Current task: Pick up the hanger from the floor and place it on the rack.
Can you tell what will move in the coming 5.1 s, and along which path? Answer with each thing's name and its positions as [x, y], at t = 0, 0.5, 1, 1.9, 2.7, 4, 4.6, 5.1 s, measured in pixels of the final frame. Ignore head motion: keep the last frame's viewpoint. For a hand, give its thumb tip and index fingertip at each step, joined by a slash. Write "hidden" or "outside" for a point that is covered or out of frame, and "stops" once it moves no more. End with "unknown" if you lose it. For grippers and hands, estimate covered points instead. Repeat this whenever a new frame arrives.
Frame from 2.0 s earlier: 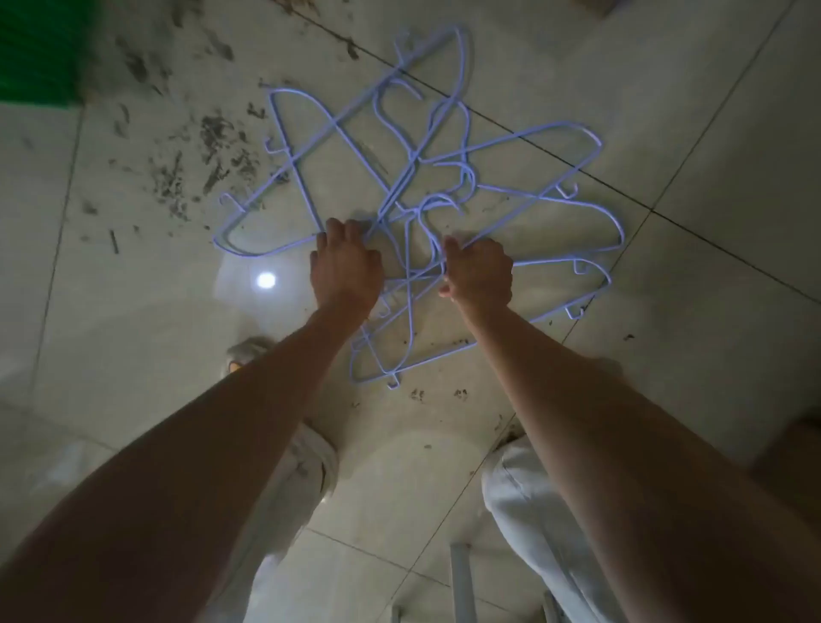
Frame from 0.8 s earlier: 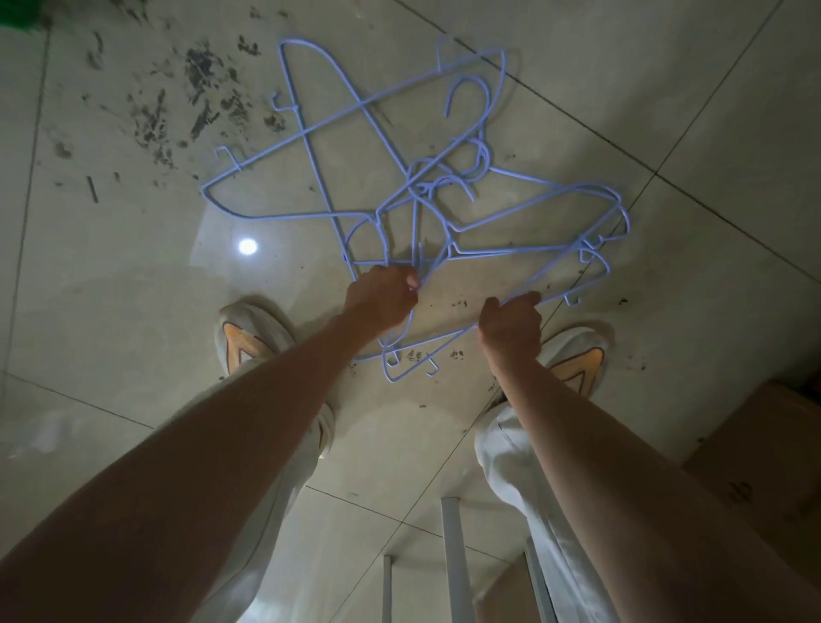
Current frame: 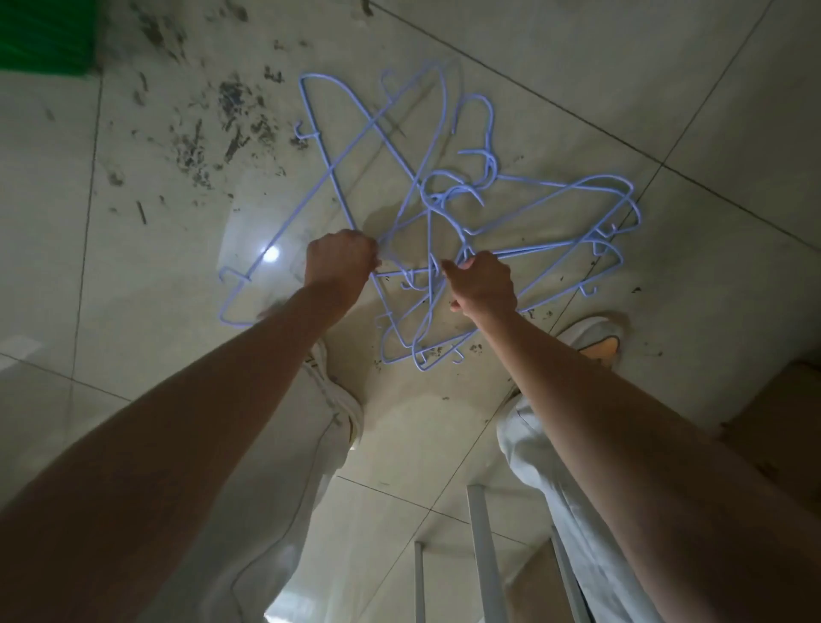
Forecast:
lavender clothes hanger: [346, 212] [309, 210] [297, 245] [201, 111] [343, 291] [360, 286] hidden hidden
lavender clothes hanger: [507, 263] [531, 269] [502, 316] [488, 436] [486, 352] [569, 329] hidden hidden
lavender clothes hanger: [375, 206] [375, 206] [263, 224] [330, 238] [403, 212] [412, 236] stops
left hand: [376, 255]/[363, 255] [346, 263]/[333, 263] [286, 287]/[296, 270] [332, 233]/[335, 238] [424, 297]/[439, 303] [342, 300]/[364, 301] unknown
right hand: [445, 256]/[454, 271] [490, 265]/[488, 270] [489, 323]/[485, 327] [485, 379]/[486, 392] [460, 304]/[472, 325] [572, 299]/[543, 307] unknown

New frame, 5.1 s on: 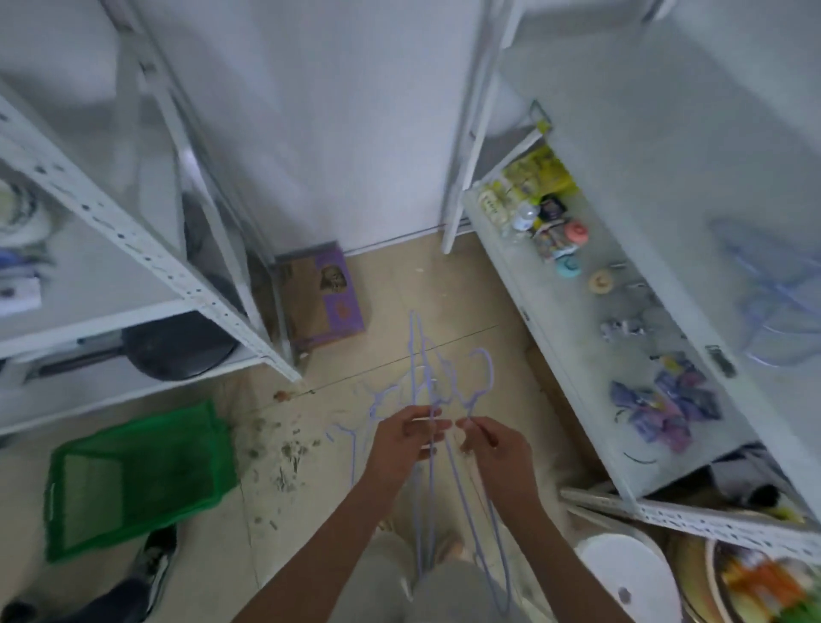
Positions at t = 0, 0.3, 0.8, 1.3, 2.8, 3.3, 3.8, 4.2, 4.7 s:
lavender clothes hanger: [421, 437] [507, 478] [706, 501] outside outside hidden hidden hidden hidden
lavender clothes hanger: [464, 462] [563, 514] outside outside outside hidden hidden hidden hidden
left hand: [435, 424]/[439, 415] [521, 453]/[525, 440] [734, 435]/[758, 444] outside [817, 331]/outside [562, 367]/[550, 334] [374, 592]/[349, 566] [363, 542]/[344, 522] [353, 447]/[347, 443]
right hand: [466, 422]/[459, 436] [575, 474]/[558, 475] outside outside outside [648, 352]/[639, 326] [487, 510]/[483, 492] [447, 485]/[449, 467] [392, 441]/[396, 438]

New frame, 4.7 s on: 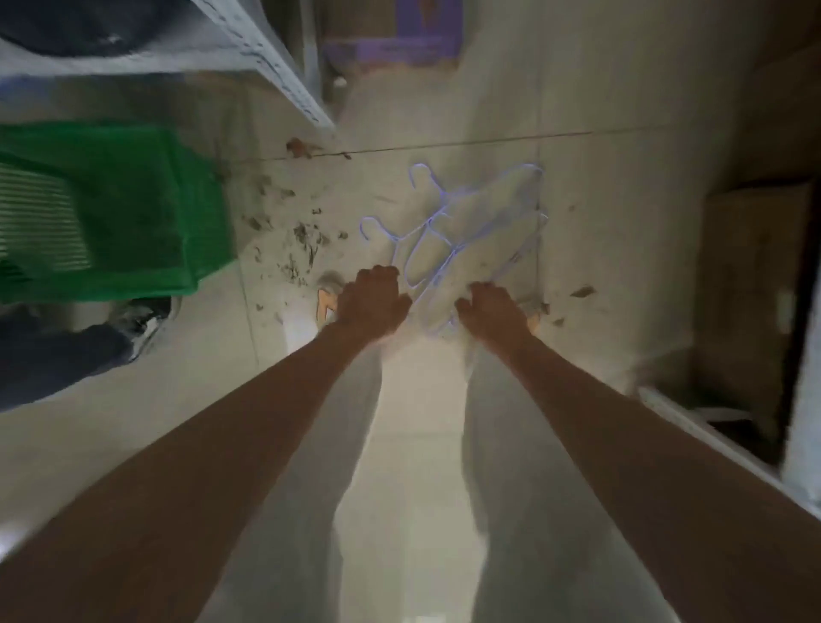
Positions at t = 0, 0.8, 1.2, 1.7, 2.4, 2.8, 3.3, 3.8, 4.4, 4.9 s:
lavender clothes hanger: [417, 251] [439, 245] [441, 244] [449, 222] [465, 315] hidden hidden hidden hidden hidden
lavender clothes hanger: [477, 263] [485, 258] [499, 262] [546, 325] [599, 376] hidden hidden hidden hidden hidden
left hand: [401, 294]/[390, 280] [406, 267]/[402, 272] [413, 268]/[420, 268] [412, 239]/[422, 249] [423, 293]/[443, 269] unknown
right hand: [468, 302]/[473, 293] [456, 266]/[454, 272] [470, 268]/[471, 269] [535, 310]/[529, 298] [627, 358]/[621, 327] unknown

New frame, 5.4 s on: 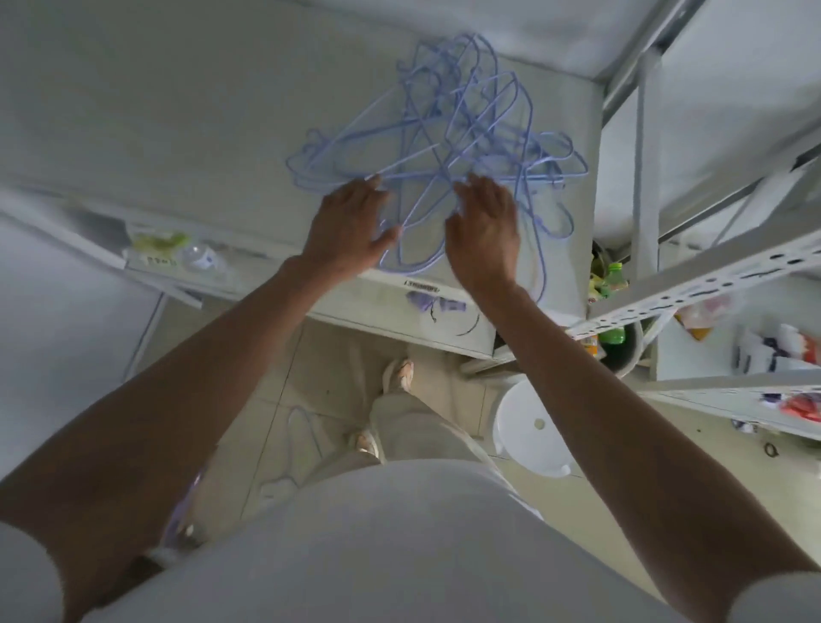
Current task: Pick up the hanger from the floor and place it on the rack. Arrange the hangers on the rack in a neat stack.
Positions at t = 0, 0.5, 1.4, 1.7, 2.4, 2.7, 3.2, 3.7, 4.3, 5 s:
lavender clothes hanger: [305, 456] [305, 456] [305, 456] [305, 456] [303, 466] [263, 502] [210, 502] [303, 398] [418, 210] [447, 147]
left hand: [390, 233]/[379, 202] [301, 500]/[269, 477] [296, 597]/[268, 588] [302, 514]/[281, 519] [294, 482]/[308, 480] [262, 501]/[276, 504] [205, 609]/outside [238, 498]/[224, 516] [332, 247]/[313, 259] [372, 137]/[357, 137]
right hand: [462, 220]/[463, 191] [340, 445]/[320, 424] [305, 532]/[300, 517] [310, 492]/[308, 481] [315, 470]/[315, 477] [247, 474]/[242, 481] [203, 501]/[191, 533] [353, 402]/[345, 431] [463, 238]/[456, 263] [501, 173]/[491, 185]

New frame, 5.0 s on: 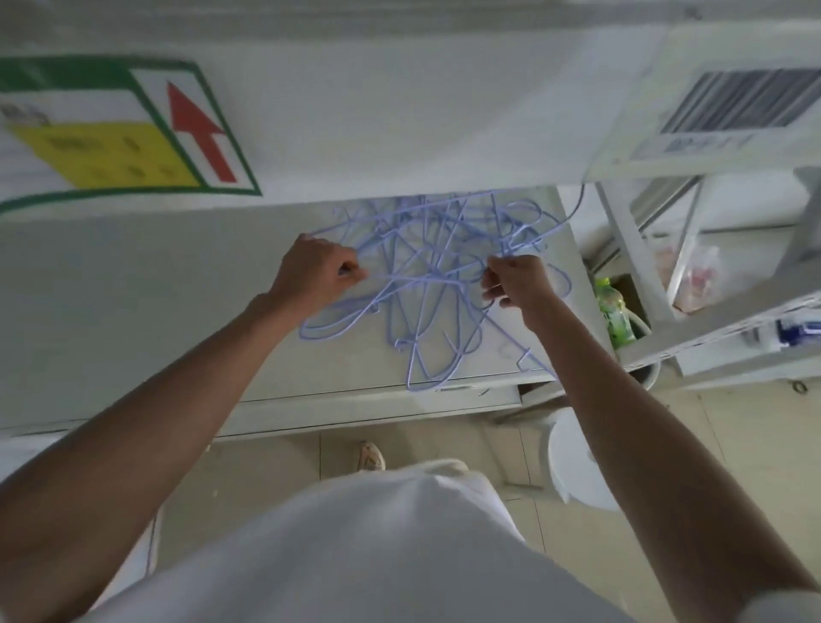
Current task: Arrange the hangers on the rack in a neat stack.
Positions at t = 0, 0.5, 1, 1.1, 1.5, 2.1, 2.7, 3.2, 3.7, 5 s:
lavender clothes hanger: hidden hidden hidden hidden hidden hidden [355, 286] [329, 279] [282, 333] outside
lavender clothes hanger: [430, 251] [449, 247] [449, 247] [449, 247] [449, 247] [449, 247] [436, 256] [440, 228] [446, 286] [432, 575]
left hand: [361, 271]/[347, 275] [386, 292]/[376, 273] [405, 407]/[386, 375] [397, 420]/[377, 392] [379, 409]/[356, 375] [369, 347]/[368, 332] [397, 334]/[381, 325] [365, 312]/[363, 337] [258, 376]/[282, 382] outside
right hand: [491, 261]/[487, 277] [557, 301]/[559, 293] [611, 372]/[591, 336] [601, 374]/[577, 333] [517, 370]/[494, 330] [511, 332]/[507, 312] [462, 307]/[466, 301] [467, 269]/[466, 279] [441, 332]/[431, 341] [439, 555]/[417, 577]

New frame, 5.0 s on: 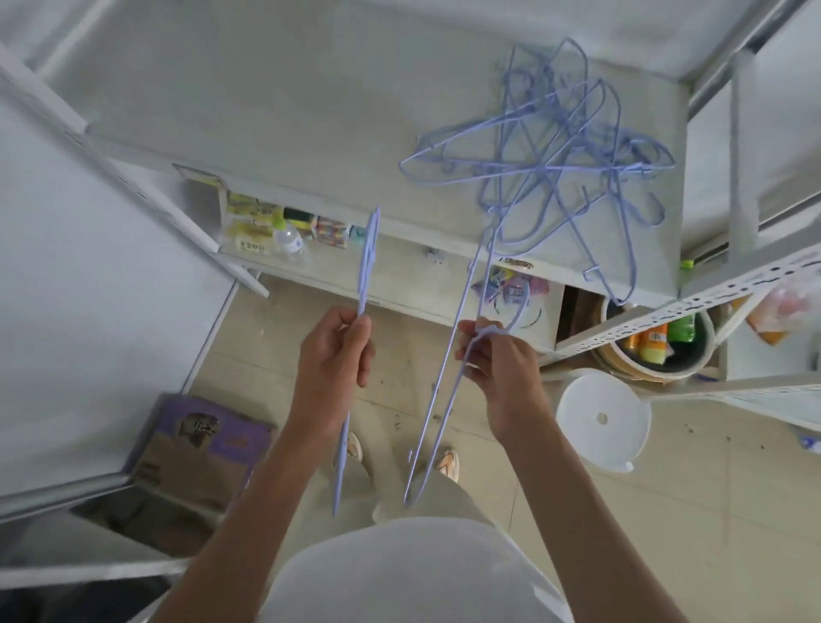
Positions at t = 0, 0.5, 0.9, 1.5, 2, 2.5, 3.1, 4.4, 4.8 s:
lavender clothes hanger: [355, 353] [320, 380] [275, 344] [226, 361] [302, 365] [366, 358] [386, 384] [444, 302] [362, 295]
lavender clothes hanger: [459, 353] [419, 376] [421, 329] [475, 359] [451, 360] [418, 354] [400, 389] [475, 307] [383, 290]
left hand: [364, 317]/[363, 338] [327, 337]/[333, 355] [283, 296]/[297, 314] [215, 306]/[233, 320] [286, 314]/[302, 332] [393, 330]/[394, 347] [417, 333]/[434, 348] [414, 298]/[382, 270] [365, 289]/[333, 335]
right hand: [476, 328]/[457, 327] [418, 365]/[431, 335] [451, 323]/[433, 317] [500, 343]/[503, 372] [479, 335]/[466, 339] [455, 300]/[442, 319] [447, 290]/[430, 303] [551, 308]/[578, 356] [476, 234]/[501, 212]

